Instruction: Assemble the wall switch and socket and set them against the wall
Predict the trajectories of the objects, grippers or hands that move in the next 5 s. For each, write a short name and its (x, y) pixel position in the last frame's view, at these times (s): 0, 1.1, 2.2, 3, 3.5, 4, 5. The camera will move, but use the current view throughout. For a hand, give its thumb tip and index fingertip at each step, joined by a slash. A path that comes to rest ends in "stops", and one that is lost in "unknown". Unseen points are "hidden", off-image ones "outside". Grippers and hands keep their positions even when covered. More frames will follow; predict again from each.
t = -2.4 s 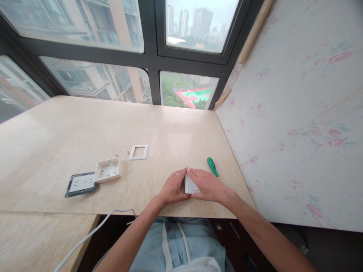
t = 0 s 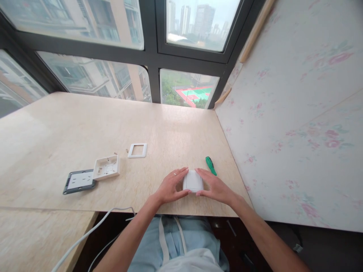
left hand: (189, 192)/(189, 170) (190, 194)/(188, 170) (188, 194)/(185, 167) (191, 196)/(187, 171) (189, 198)/(184, 167) (193, 205)/(186, 171) (192, 196)/(189, 175)
right hand: (195, 195)/(193, 170) (197, 194)/(196, 169) (198, 195)/(201, 168) (198, 195)/(199, 170) (198, 195)/(200, 170) (196, 202)/(199, 171) (197, 199)/(192, 175)

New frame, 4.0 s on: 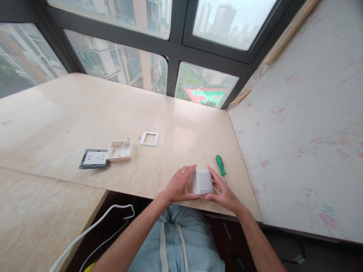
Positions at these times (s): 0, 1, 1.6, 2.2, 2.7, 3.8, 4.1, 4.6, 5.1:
white wall switch with box: (203, 182) (204, 181) (204, 181) (204, 181) (205, 180) (237, 187) (245, 185) (249, 179) (247, 180)
left hand: (201, 198)/(197, 164) (201, 189)/(200, 168) (202, 188)/(200, 168) (201, 191)/(199, 168) (202, 198)/(198, 165) (232, 203)/(225, 167) (235, 197)/(238, 171) (241, 189)/(243, 170) (241, 191)/(238, 171)
right hand: (205, 195)/(209, 167) (204, 193)/(202, 169) (204, 194)/(202, 169) (203, 195)/(203, 168) (205, 193)/(212, 167) (235, 200)/(253, 187) (248, 198)/(255, 189) (252, 190)/(260, 186) (247, 195)/(257, 192)

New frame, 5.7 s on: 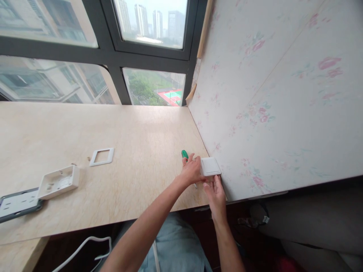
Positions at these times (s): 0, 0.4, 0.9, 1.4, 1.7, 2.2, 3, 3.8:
open white mounting box: (58, 181) (58, 181) (58, 181) (58, 181) (58, 181) (58, 181) (61, 183) (107, 169)
green-handled screwdriver: (185, 156) (185, 156) (185, 156) (184, 162) (183, 164) (168, 158) stops
left hand: (208, 180)/(201, 161) (205, 177)/(199, 159) (190, 176)/(189, 162) (133, 191)/(137, 182) (114, 190)/(120, 187) (112, 190)/(119, 187) (73, 185)/(26, 190) (109, 185)/(80, 162)
right hand: (206, 182)/(216, 174) (204, 184)/(213, 174) (202, 188)/(208, 179) (183, 176)/(186, 166) (181, 166)/(185, 162) (165, 161)/(171, 155) (165, 160)/(172, 154) (167, 159)/(173, 153)

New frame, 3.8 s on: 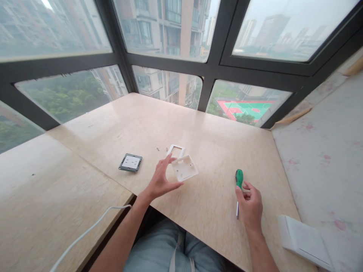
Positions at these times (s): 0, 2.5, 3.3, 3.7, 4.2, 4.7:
open white mounting box: (184, 168) (208, 196) stops
white socket with dark gray rim: (131, 162) (139, 159) (236, 197) (224, 197) (218, 193) (213, 194)
left hand: (182, 183)/(173, 153) (198, 178)/(201, 173) (196, 184)/(197, 179) (219, 212)/(223, 186) (213, 205)/(217, 178) (207, 208)/(213, 179)
right hand: (238, 187)/(243, 182) (131, 168)/(143, 146) (238, 197)/(240, 184) (218, 200)/(236, 181) (215, 203)/(230, 182) (222, 209)/(227, 183)

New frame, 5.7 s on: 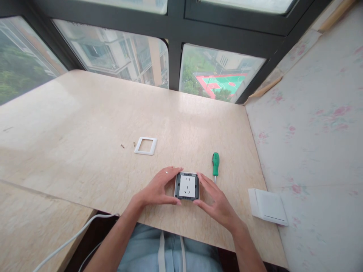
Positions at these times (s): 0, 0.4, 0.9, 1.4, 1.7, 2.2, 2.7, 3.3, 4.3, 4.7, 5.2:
small metal screw: (123, 146) (123, 146) (123, 146) (123, 146) (123, 146) (123, 146) (123, 146) (120, 148) (131, 153) (173, 171) (199, 187)
left hand: (180, 205)/(183, 168) (181, 202)/(184, 169) (181, 208)/(185, 169) (153, 165)/(155, 161) (119, 157)/(118, 154) (120, 150)/(119, 144) (120, 150)/(120, 145) (118, 149)/(121, 150) (129, 154)/(131, 153) (170, 168)/(175, 168) (198, 184)/(200, 185)
right hand: (195, 200)/(198, 174) (195, 200)/(198, 173) (196, 203)/(199, 175) (196, 205)/(202, 178) (200, 206)/(202, 185) (202, 203)/(197, 195) (212, 215)/(210, 217) (227, 212)/(222, 209) (223, 213)/(218, 209) (223, 214)/(217, 211) (209, 203)/(210, 190)

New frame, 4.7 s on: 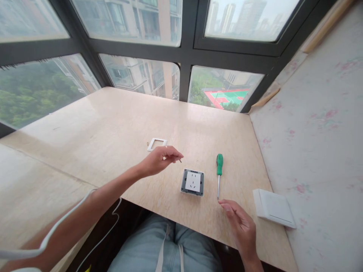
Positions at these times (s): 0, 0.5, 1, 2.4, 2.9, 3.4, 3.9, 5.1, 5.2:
small metal screw: (180, 160) (202, 178) hidden hidden hidden hidden hidden hidden hidden
left hand: (178, 158)/(182, 159) (201, 175)/(203, 177) (202, 177)/(204, 179) (199, 182)/(207, 178) (200, 183)/(201, 185) (201, 185)/(201, 187) (186, 197)/(186, 164) (186, 197)/(188, 169) (186, 198)/(188, 169)
right hand: (225, 206)/(220, 205) (212, 195)/(212, 181) (197, 195)/(205, 170) stops

